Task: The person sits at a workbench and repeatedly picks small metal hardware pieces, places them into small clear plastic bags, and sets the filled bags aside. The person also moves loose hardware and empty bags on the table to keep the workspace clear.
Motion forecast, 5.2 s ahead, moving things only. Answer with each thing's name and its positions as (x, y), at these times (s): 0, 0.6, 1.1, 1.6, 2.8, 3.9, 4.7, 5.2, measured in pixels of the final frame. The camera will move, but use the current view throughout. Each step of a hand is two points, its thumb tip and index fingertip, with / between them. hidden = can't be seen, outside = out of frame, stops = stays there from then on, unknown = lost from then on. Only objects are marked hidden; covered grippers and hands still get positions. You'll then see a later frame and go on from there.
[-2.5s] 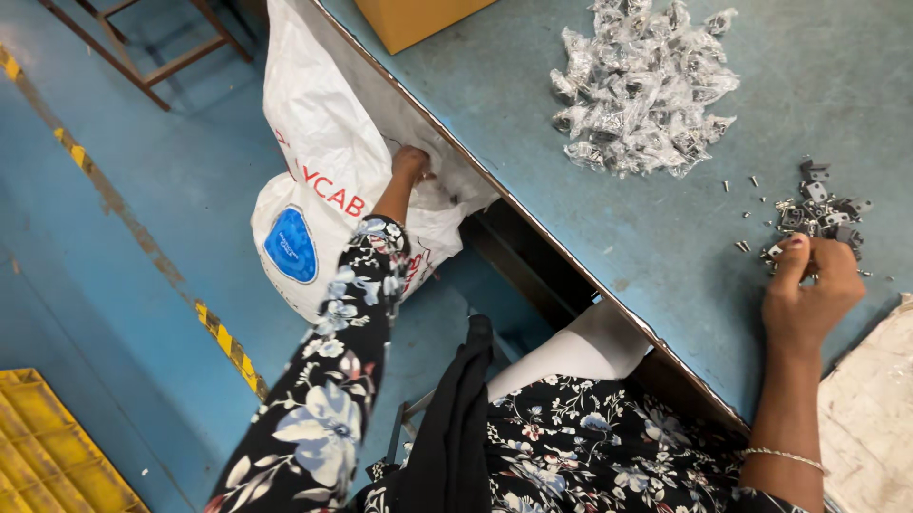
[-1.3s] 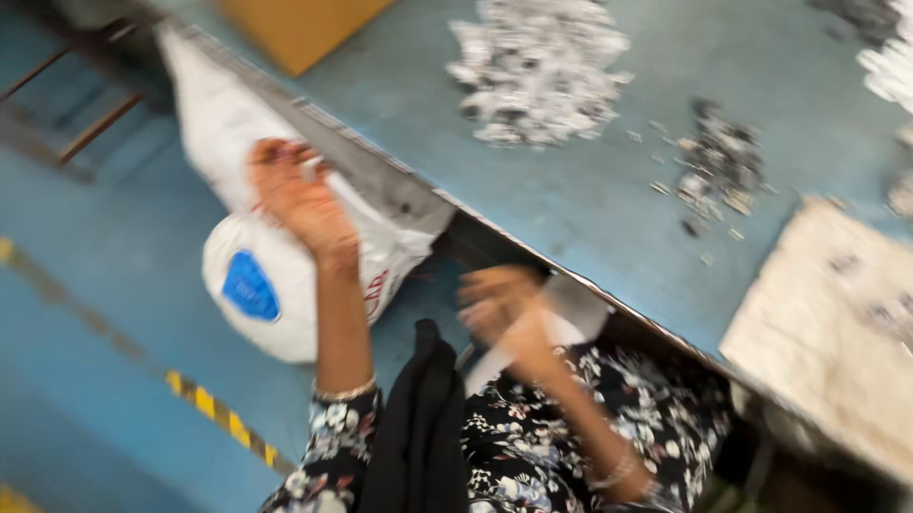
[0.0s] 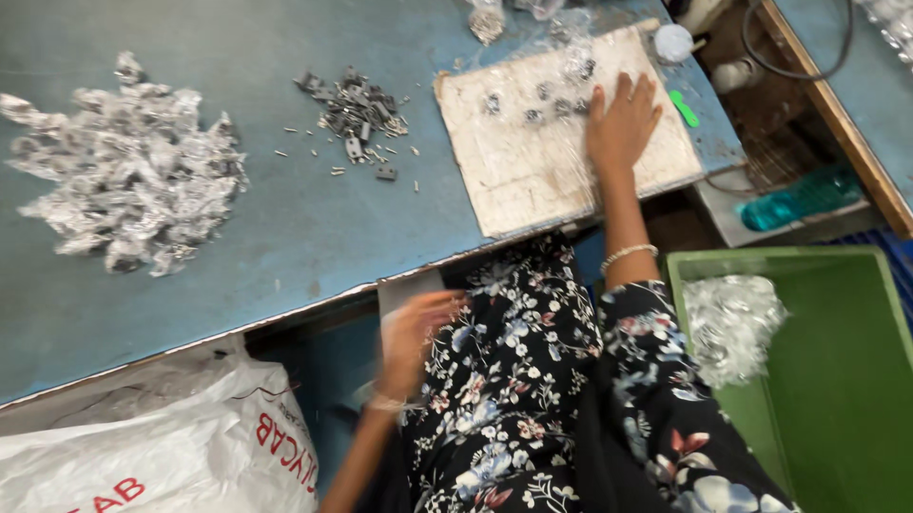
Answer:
small clear plastic bag of hardware: hidden hidden (626, 107) (357, 202) (360, 216) (362, 226) stops
left hand: (421, 324)/(441, 308) (621, 200)/(638, 223) (424, 207)/(435, 205) (360, 206)/(359, 190) (350, 203)/(351, 195) stops
right hand: (597, 90)/(623, 74) (606, 96)/(621, 81) (611, 91)/(617, 66) (355, 197)/(349, 182) (356, 199)/(354, 190) (355, 206)/(354, 198) (359, 201)/(357, 196) (357, 208)/(346, 199)

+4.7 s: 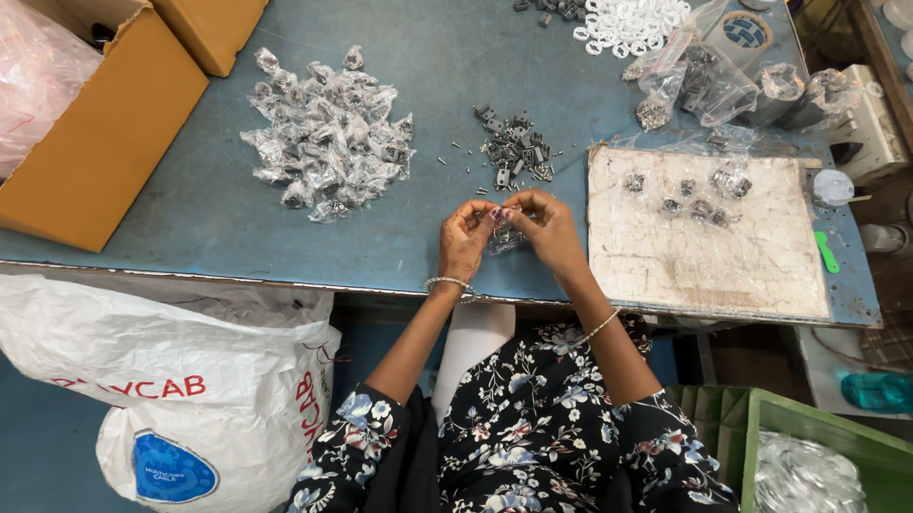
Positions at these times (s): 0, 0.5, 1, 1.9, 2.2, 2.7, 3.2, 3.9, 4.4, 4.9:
small clear plastic bag of hardware: (502, 234) (498, 237) (503, 235) (507, 219) (496, 206) (505, 233) (507, 233) (501, 225) (497, 221) (529, 204)
left hand: (496, 213)/(498, 211) (488, 213)/(493, 213) (495, 214)/(497, 211) (492, 212)/(492, 207) (481, 206)/(481, 202) (496, 214)/(495, 206) (494, 214)/(495, 212) (481, 210)/(488, 208) (478, 204)/(478, 205) (470, 202)/(469, 205)
right hand: (508, 215)/(507, 211) (508, 220)/(504, 210) (507, 217)/(509, 211) (524, 200)/(529, 195) (509, 236)/(506, 214) (507, 220)/(504, 216) (509, 215)/(511, 209) (505, 233)/(486, 216) (503, 202)/(506, 200) (548, 191)/(549, 188)

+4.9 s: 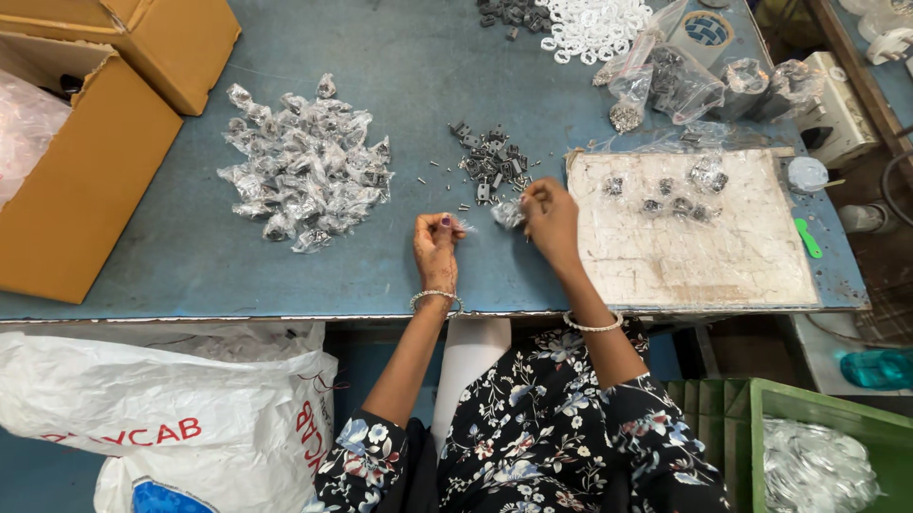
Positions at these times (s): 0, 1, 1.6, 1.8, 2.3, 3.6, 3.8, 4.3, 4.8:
small clear plastic bag of hardware: (506, 214) (514, 181) (519, 171) (524, 176) (500, 196) (459, 244) (459, 247) (464, 256) (469, 265)
small clear plastic bag of hardware: (613, 185) (613, 185) (613, 185) (613, 185) (613, 185) (603, 193) (596, 192) (590, 215) (510, 252)
left hand: (449, 217)/(449, 220) (454, 222)/(448, 216) (454, 225)/(449, 217) (458, 220)/(455, 211) (487, 191)/(485, 190) (474, 236)/(471, 239) (479, 239)/(476, 245) (487, 242)/(484, 246) (503, 254)/(497, 241)
right hand: (524, 199)/(524, 196) (531, 180)/(525, 177) (543, 154)/(527, 156) (537, 163)/(525, 164) (514, 185)/(508, 183) (604, 192)/(603, 185) (605, 203)/(599, 187) (579, 208)/(579, 202) (515, 245)/(512, 240)

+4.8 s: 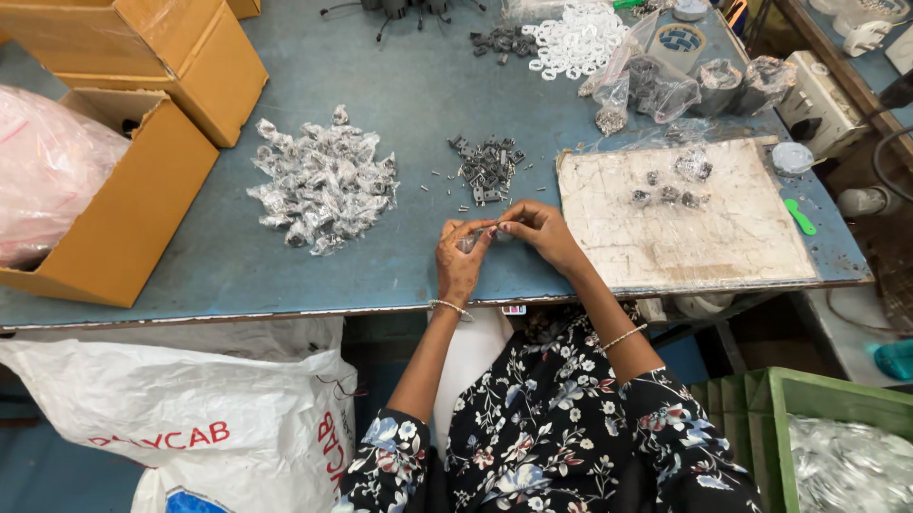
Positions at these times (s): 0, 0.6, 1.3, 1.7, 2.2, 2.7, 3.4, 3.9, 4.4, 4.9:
small clear plastic bag of hardware: (465, 244) (472, 243) (474, 221) (466, 209) (468, 210) (475, 208) (469, 208) (471, 208) (470, 206) (482, 205)
small clear plastic bag of hardware: (502, 232) (503, 234) (520, 222) (517, 193) (511, 197) (518, 188) (508, 183) (509, 188) (527, 173) (523, 182)
left hand: (494, 232)/(489, 221) (494, 232)/(489, 230) (495, 212)/(496, 215) (486, 193)/(482, 200) (486, 194)/(485, 198) (503, 196)/(499, 190) (495, 196)/(494, 188) (496, 196)/(494, 187) (494, 185)/(492, 184) (509, 193)/(493, 192)
right hand: (506, 225)/(504, 222) (503, 231)/(504, 228) (526, 213)/(528, 210) (565, 183)/(562, 182) (518, 212)/(517, 201) (528, 200)/(526, 199) (523, 195)/(525, 173) (516, 194)/(516, 189) (538, 178)/(540, 180) (530, 187)/(531, 186)

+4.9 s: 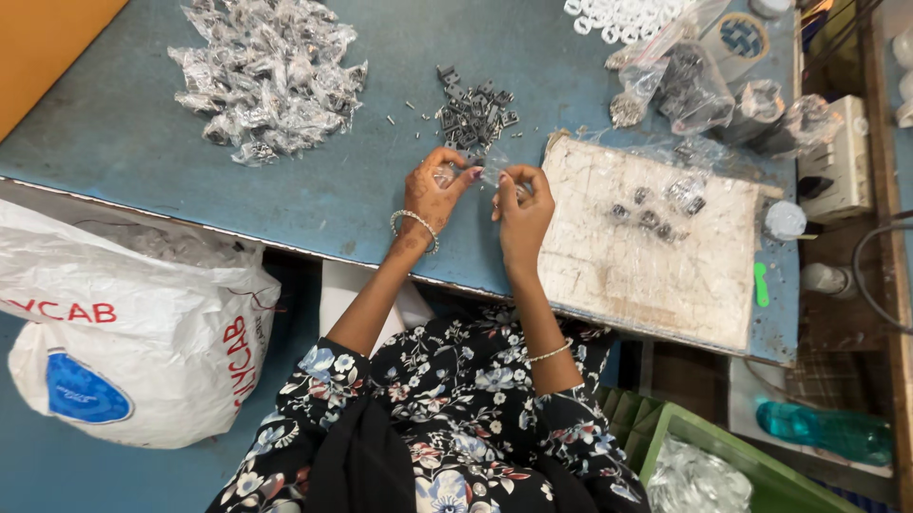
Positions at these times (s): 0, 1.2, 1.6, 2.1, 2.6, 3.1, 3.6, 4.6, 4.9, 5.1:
small clear plastic bag of hardware: (663, 231) (663, 231) (663, 231) (663, 231) (563, 212) (516, 219) (511, 218) (514, 213) (509, 221) (511, 224)
left hand: (478, 173)/(461, 164) (509, 204)/(525, 203) (548, 225)/(553, 215) (497, 177)/(506, 194) (527, 205)/(532, 193) (525, 202)/(529, 197) (519, 201)/(518, 200) (521, 197)/(520, 196) (515, 197)/(517, 203) (516, 197)/(516, 205)
right hand: (502, 176)/(504, 175) (531, 222)/(542, 183) (553, 229)/(614, 197) (659, 258)/(696, 237) (578, 213)/(580, 205) (533, 207)/(536, 194) (530, 204)/(532, 199) (531, 199)/(533, 195) (527, 211)/(523, 200) (528, 213)/(524, 202)

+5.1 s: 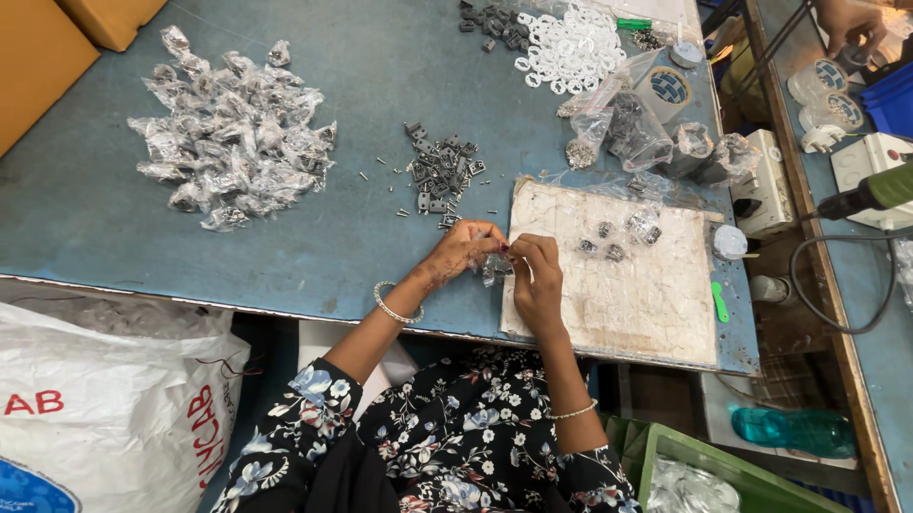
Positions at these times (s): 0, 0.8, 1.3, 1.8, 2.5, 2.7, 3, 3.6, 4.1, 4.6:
small clear plastic bag of hardware: (495, 266) (448, 168) (474, 122) (495, 131) (493, 136) (497, 135) (498, 136) (488, 134) (497, 138) (500, 149)
left hand: (501, 243)/(500, 250) (441, 157)/(446, 154) (453, 118)/(457, 124) (479, 135)/(477, 131) (475, 139)/(475, 145) (473, 134)/(475, 136) (480, 139)/(478, 137) (463, 131)/(468, 137) (462, 140)/(464, 149) (481, 177)/(478, 158)
right hand: (515, 258)/(512, 249) (460, 159)/(451, 149) (475, 135)/(478, 128) (482, 146)/(489, 140) (488, 141)/(489, 135) (489, 137)/(491, 129) (490, 142)/(492, 139) (493, 136)/(495, 133) (510, 136)/(511, 136) (496, 155)/(494, 154)

